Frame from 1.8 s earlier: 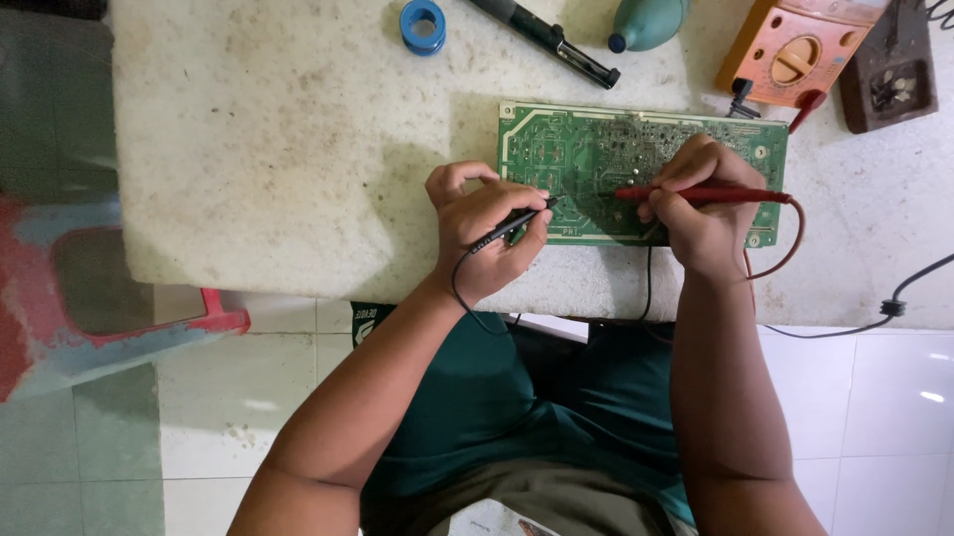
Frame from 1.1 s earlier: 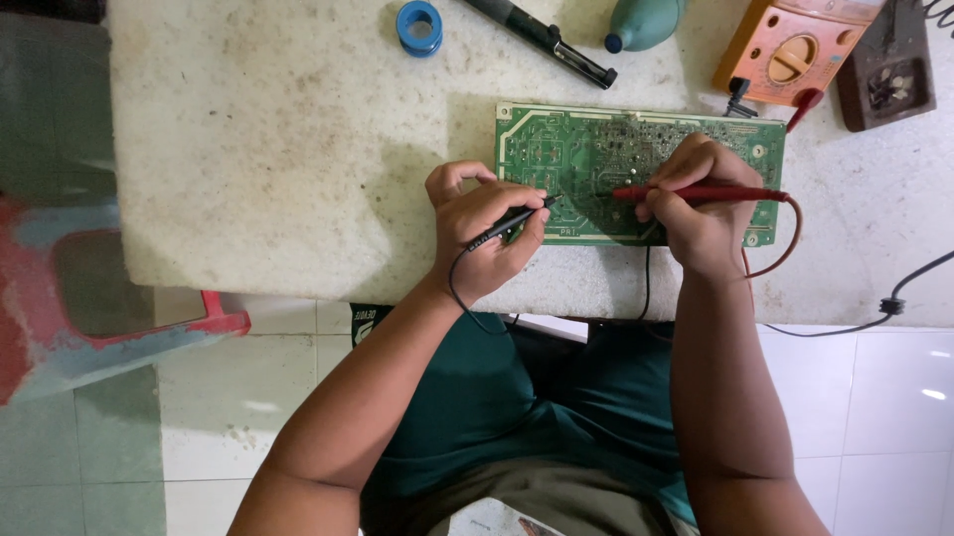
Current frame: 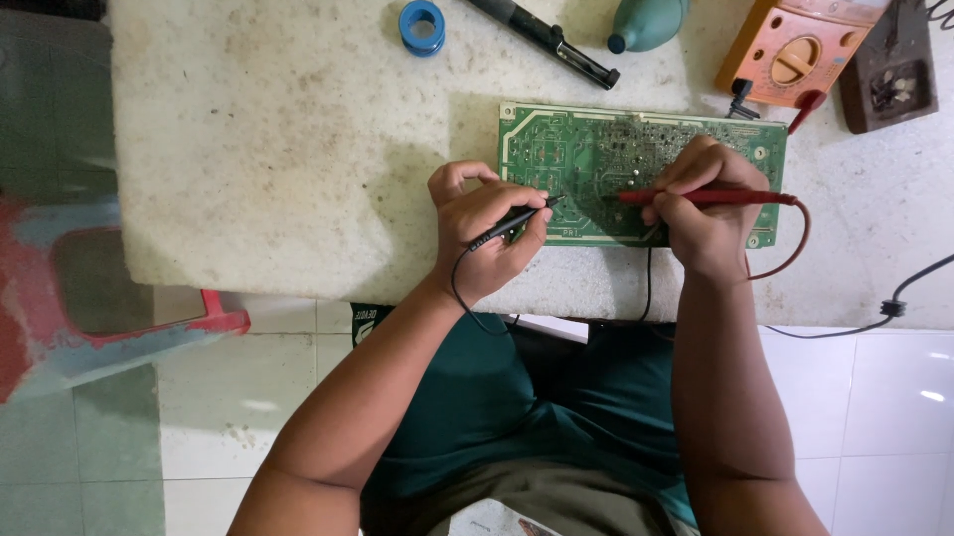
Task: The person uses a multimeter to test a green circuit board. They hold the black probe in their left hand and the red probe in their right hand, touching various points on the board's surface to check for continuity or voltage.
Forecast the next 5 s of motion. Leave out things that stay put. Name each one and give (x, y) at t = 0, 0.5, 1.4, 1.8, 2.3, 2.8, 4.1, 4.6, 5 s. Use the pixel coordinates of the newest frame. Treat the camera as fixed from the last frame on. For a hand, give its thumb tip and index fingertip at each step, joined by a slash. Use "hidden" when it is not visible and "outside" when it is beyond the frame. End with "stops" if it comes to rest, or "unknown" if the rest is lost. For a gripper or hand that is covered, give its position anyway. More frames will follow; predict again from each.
red multimeter probe: (702, 197) (700, 197) (700, 196) (701, 195) (699, 195) (700, 195) (710, 189) (684, 185) (682, 184)
left hand: (545, 207)/(541, 210) (545, 206)/(541, 209) (551, 193)/(550, 190) stops

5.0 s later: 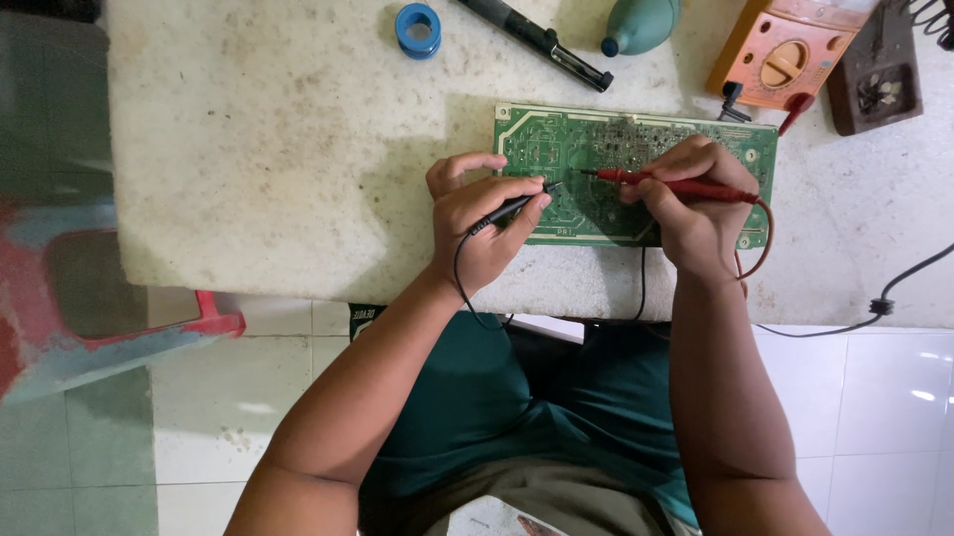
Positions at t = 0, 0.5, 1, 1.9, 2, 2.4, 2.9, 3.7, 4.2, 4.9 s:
black multimeter probe: (511, 205) (513, 206) (521, 156) (516, 150) (518, 150) (519, 147) stops
left hand: (544, 194)/(541, 191) (545, 194)/(541, 191) (556, 154)/(551, 144) (555, 143)/(544, 140) (555, 144)/(545, 142) (554, 143)/(547, 140) (555, 143)/(546, 139) (552, 142)/(543, 139) (554, 143)/(546, 139) (551, 134)/(541, 130)
right hand: (637, 180)/(665, 184) (638, 180)/(662, 181) (639, 180)/(662, 180) (635, 182)/(661, 183) (636, 181)/(662, 182) (635, 181)/(660, 181) (647, 175)/(670, 180) (662, 166)/(682, 176) stops

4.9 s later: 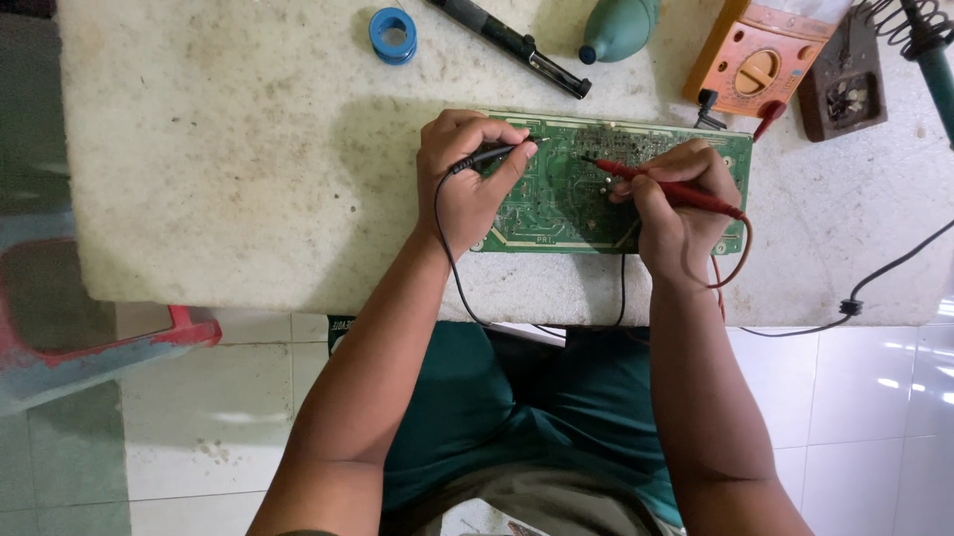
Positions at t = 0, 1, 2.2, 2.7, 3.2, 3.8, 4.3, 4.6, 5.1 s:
left hand: (528, 143)/(518, 139) (530, 140)/(517, 137) (532, 144)/(522, 144) (530, 151)/(517, 149) (531, 154)/(519, 149) (531, 152)/(519, 149) (528, 150)/(519, 150) (532, 152)/(519, 150) (528, 167)/(518, 164)

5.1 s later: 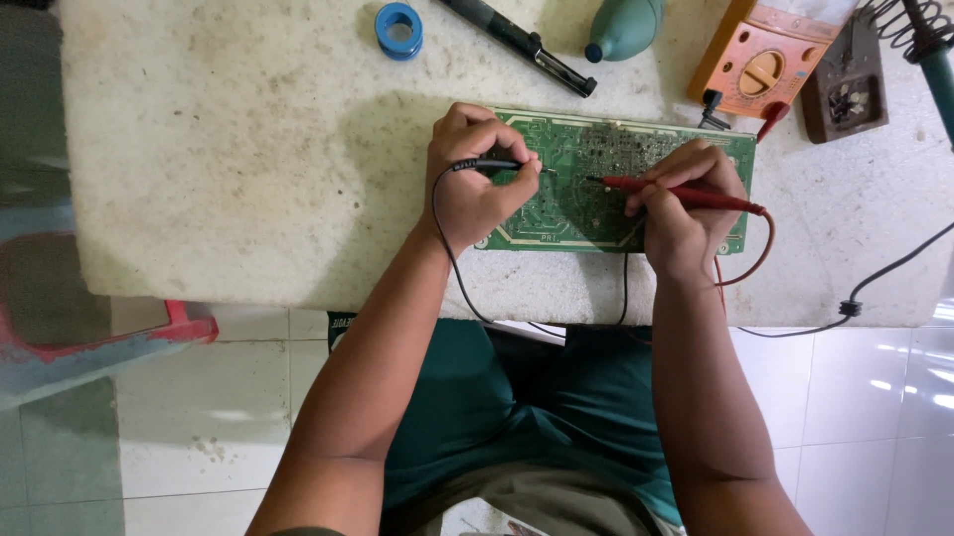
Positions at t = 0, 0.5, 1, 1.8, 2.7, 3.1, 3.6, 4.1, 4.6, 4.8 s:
left hand: (535, 164)/(525, 161) (535, 168)/(523, 170) (536, 166)/(522, 169) (536, 165)/(524, 164) (535, 163)/(525, 162) (534, 165)/(525, 161) (549, 178)/(535, 177) stops

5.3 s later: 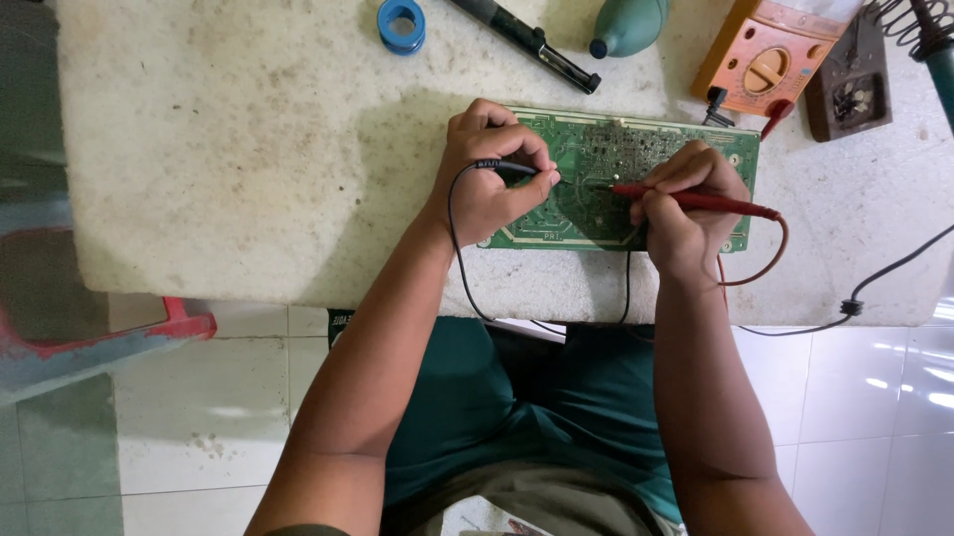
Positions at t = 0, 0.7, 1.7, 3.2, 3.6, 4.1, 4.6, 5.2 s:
red multimeter probe: (692, 201) (692, 199) (692, 199) (691, 198) (680, 188) stops
right hand: (644, 189)/(667, 197) (645, 190)/(668, 195) (645, 188)/(670, 195) (645, 188)/(668, 194) (647, 177)/(660, 180) stops

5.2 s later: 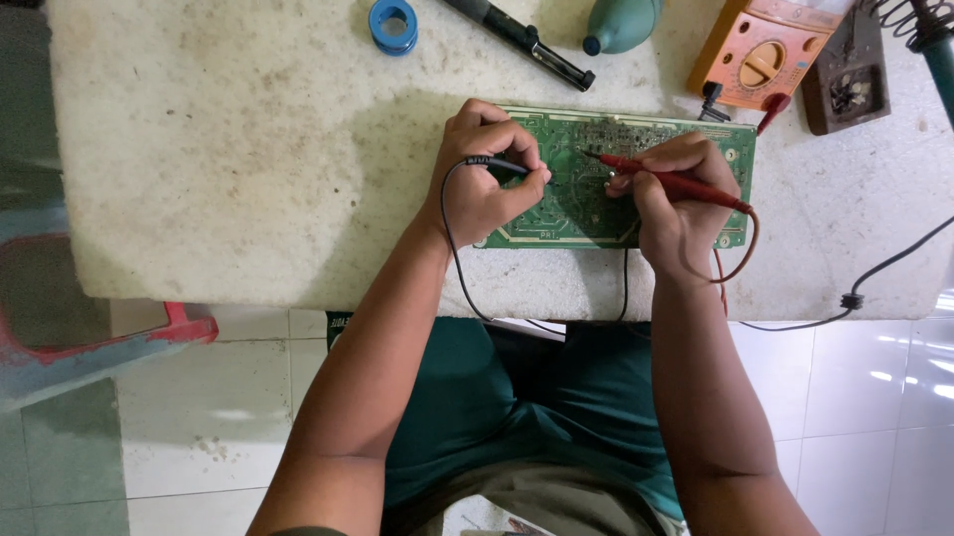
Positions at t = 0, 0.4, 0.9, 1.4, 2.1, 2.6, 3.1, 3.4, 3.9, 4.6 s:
red multimeter probe: (671, 182) (671, 181) (704, 199) (706, 213) (692, 211) stops
right hand: (638, 170)/(651, 172) (637, 169)/(652, 172) (670, 179)/(685, 182) (655, 204)/(682, 211) (642, 206)/(663, 211) (643, 203)/(664, 207) (651, 216)/(666, 211) stops

